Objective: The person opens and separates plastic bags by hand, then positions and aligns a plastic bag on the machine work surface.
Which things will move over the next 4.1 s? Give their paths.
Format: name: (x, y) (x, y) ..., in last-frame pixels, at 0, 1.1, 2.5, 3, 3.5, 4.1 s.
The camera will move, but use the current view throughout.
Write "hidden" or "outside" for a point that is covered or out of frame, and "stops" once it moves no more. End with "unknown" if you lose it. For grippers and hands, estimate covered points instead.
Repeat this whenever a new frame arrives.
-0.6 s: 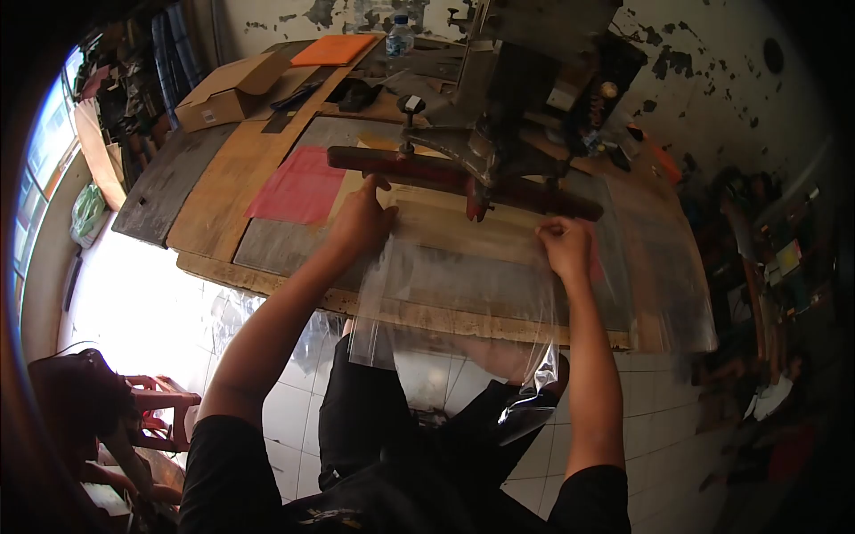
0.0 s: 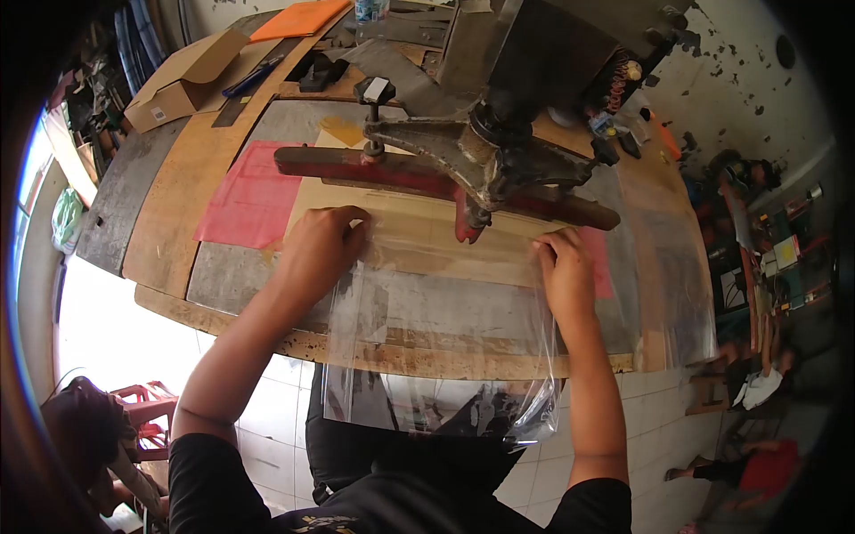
clear plastic bag: (445, 334) (459, 318) stops

